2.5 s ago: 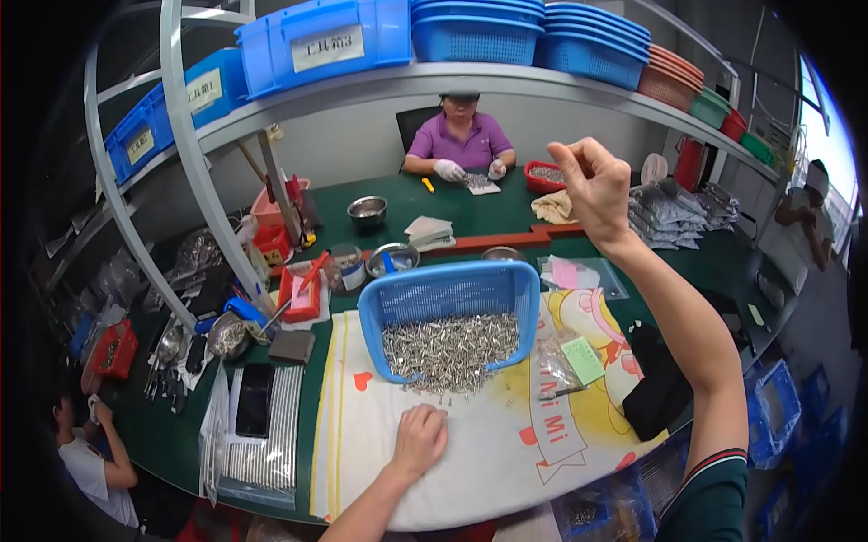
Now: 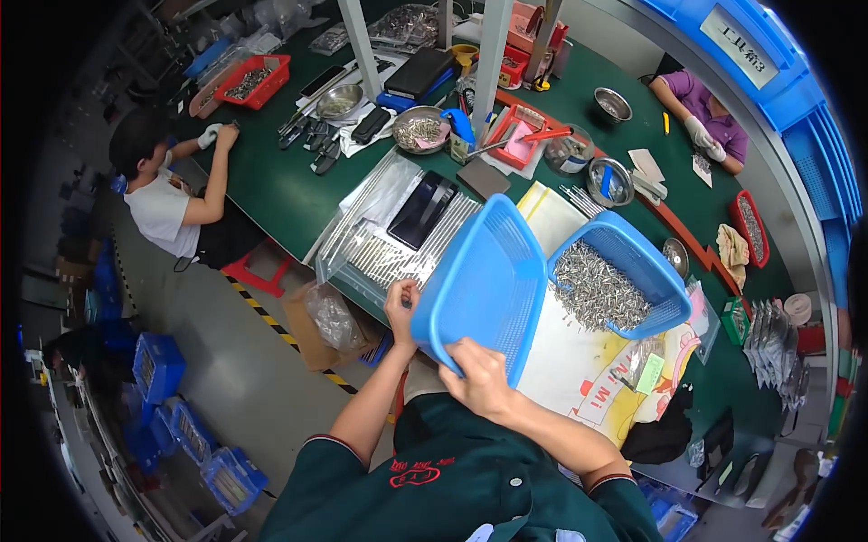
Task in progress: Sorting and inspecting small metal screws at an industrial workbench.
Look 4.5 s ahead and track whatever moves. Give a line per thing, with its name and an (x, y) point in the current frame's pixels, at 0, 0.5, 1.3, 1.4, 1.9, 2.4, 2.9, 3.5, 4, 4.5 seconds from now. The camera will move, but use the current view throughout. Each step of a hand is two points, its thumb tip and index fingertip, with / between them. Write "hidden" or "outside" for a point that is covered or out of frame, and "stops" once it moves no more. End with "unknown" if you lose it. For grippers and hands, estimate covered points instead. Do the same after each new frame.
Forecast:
shallow blue mesh basket: (484, 289) (468, 265) (463, 267) (380, 248) (236, 211) (228, 234) (466, 291) (470, 271) stops
left hand: (410, 293)/(410, 289) (415, 349)/(411, 344) (411, 333)/(407, 324) (308, 341)/(306, 341) (219, 263)/(218, 269) (197, 329)/(195, 325) (410, 358)/(398, 339) (419, 331)/(417, 327) (531, 368)/(539, 357) (575, 312)/(587, 291)
right hand: (446, 364)/(449, 356) (399, 338)/(404, 329) (548, 385)/(547, 382) (538, 383)/(536, 381) (526, 373)/(522, 371) (529, 376)/(527, 374) (542, 381)/(540, 377) (566, 387)/(564, 382) (600, 336)/(601, 326) (582, 313)/(590, 296)

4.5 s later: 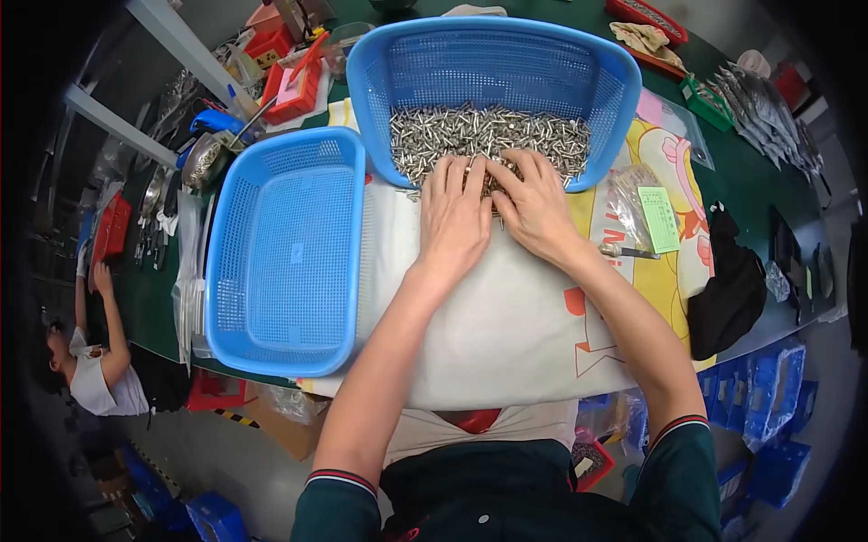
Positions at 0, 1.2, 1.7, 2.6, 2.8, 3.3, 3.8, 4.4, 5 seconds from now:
loose pile of silver screws: (486, 172) (495, 249) (493, 244) (491, 251) stops
left hand: (483, 199)/(476, 158) (490, 344)/(474, 282) (512, 350)/(508, 281) unknown
right hand: (496, 194)/(487, 163) (546, 303)/(546, 297) (544, 311)/(543, 303) (548, 314)/(547, 308) (549, 313)/(548, 307) (534, 328)/(535, 324) (523, 339)/(520, 335) (543, 335)/(543, 331) (552, 320)/(555, 316)

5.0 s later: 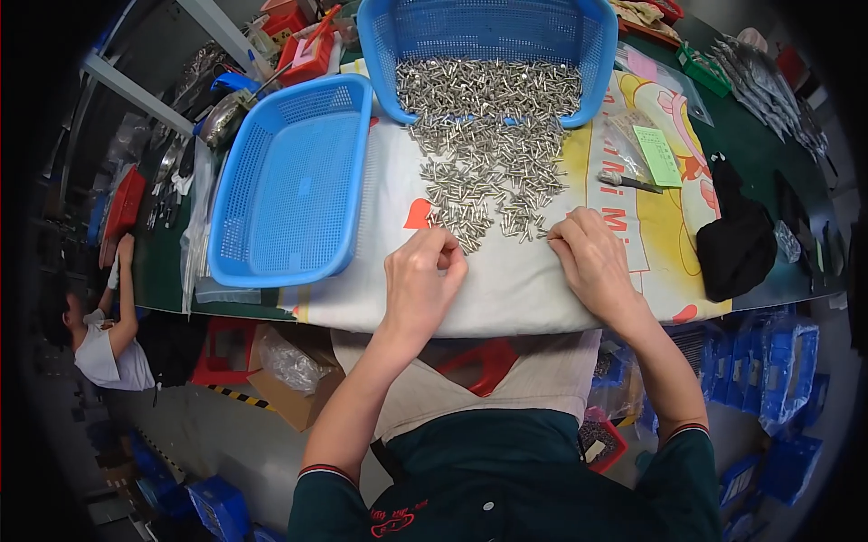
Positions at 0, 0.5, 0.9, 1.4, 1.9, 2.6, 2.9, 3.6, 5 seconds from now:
small bunch of silver screws: hidden hidden hidden hidden hidden hidden hidden (474, 232) (499, 178)
left hand: (451, 252)/(446, 251) (452, 253)/(456, 250) (434, 264)/(440, 256) (429, 261)/(434, 256) (468, 249)/(463, 242) (439, 258)/(442, 255) (432, 265)/(438, 258) (455, 243)/(460, 233) (489, 178)/(495, 174)
right hand: (554, 244)/(557, 240) (549, 237)/(552, 235) (547, 244)/(548, 239) (542, 237)/(546, 239) (536, 245)/(537, 243) (520, 252)/(521, 245) (516, 253)/(517, 251) (525, 233)/(521, 227) (500, 183)/(501, 183)

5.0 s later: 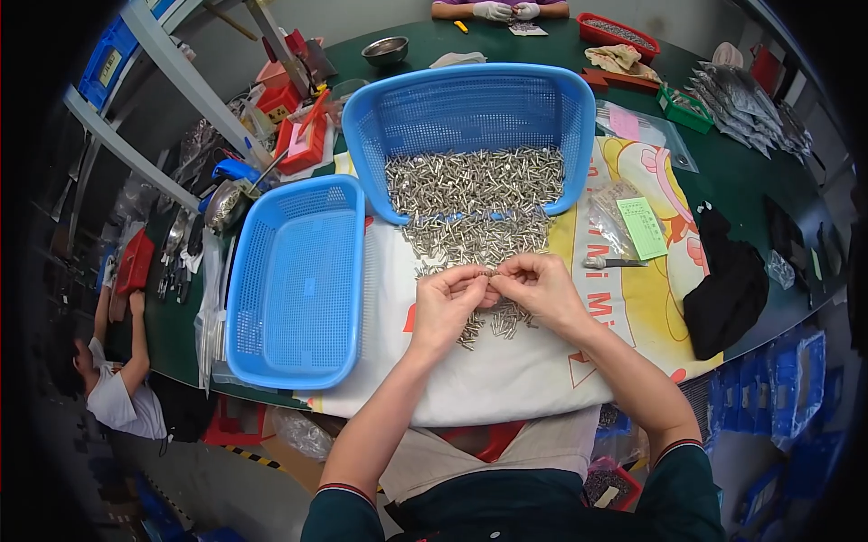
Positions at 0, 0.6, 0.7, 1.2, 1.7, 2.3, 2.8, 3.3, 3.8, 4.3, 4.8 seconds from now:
small bunch of silver screws: (490, 276) (496, 280) (495, 281) (494, 283) (497, 289) (496, 289) (496, 286) (497, 286) (497, 287) (409, 296) (318, 305)
left hand: (480, 278)/(486, 271) (486, 283)/(488, 275) (485, 284)/(489, 276) (484, 283)/(491, 279) (484, 279)/(496, 288) (484, 281)/(498, 289) (478, 280)/(494, 284) (479, 278)/(493, 289) (479, 280)/(497, 288) (375, 282)/(388, 298) (422, 358)/(427, 347)
right hand: (490, 281)/(492, 280) (500, 288)/(494, 286) (499, 289)/(496, 286) (497, 285)/(500, 289) (498, 286)/(506, 299) (499, 285)/(505, 297) (498, 290)/(501, 295) (502, 285)/(504, 298) (500, 285)/(503, 297) (497, 286)/(510, 293) (471, 347)/(473, 339)

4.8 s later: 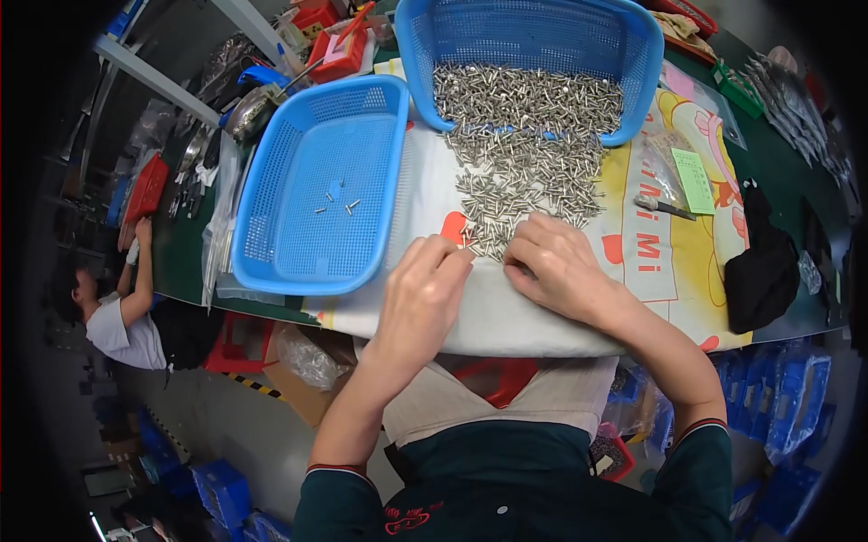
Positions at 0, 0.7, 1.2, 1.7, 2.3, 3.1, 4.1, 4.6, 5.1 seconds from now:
small bunch of silver screws: hidden hidden hidden hidden hidden hidden (514, 229) (537, 183) (536, 190)
left hand: (456, 272)/(464, 258) (462, 269)/(466, 262) (479, 261)/(476, 259) (454, 269)/(453, 270) (481, 266)/(491, 256) (473, 266)/(480, 258) (491, 246)/(499, 233) (525, 186)/(528, 176) (525, 193)/(530, 181)
right hand: (510, 268)/(513, 259) (542, 273)/(545, 269) (534, 271)/(538, 267) (512, 265)/(521, 260) (539, 275)/(541, 271) (538, 280)/(540, 275) (536, 251)/(536, 245) (543, 190)/(543, 180) (542, 197)/(542, 191)

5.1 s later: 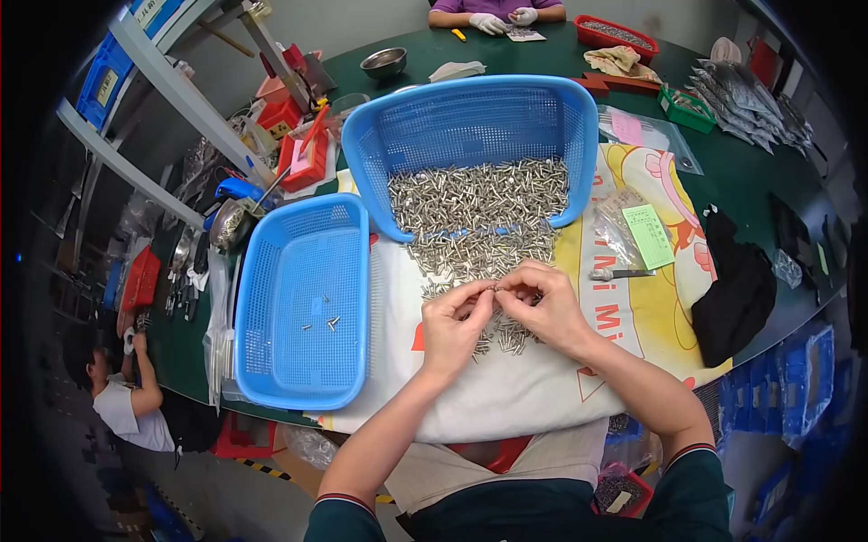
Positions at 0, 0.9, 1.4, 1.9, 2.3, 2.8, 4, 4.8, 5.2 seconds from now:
small bunch of silver screws: (494, 289) (498, 290) (499, 292) (500, 300) (501, 302) (499, 304) (496, 305) (484, 303) (303, 293)
left hand: (484, 293)/(488, 281) (490, 300)/(492, 289) (487, 300)/(496, 293) (485, 293)/(501, 299) (489, 296)/(505, 302) (486, 297)/(504, 302) (493, 311)/(501, 298) (476, 307)/(486, 297) (312, 301)/(312, 277)
right hand: (499, 295)/(499, 289) (500, 298)/(500, 297) (497, 301)/(502, 301) (503, 297)/(507, 307) (501, 298)/(513, 313) (500, 299)/(515, 316) (501, 311)/(507, 308) (501, 301)/(507, 301) (494, 324)/(497, 321)

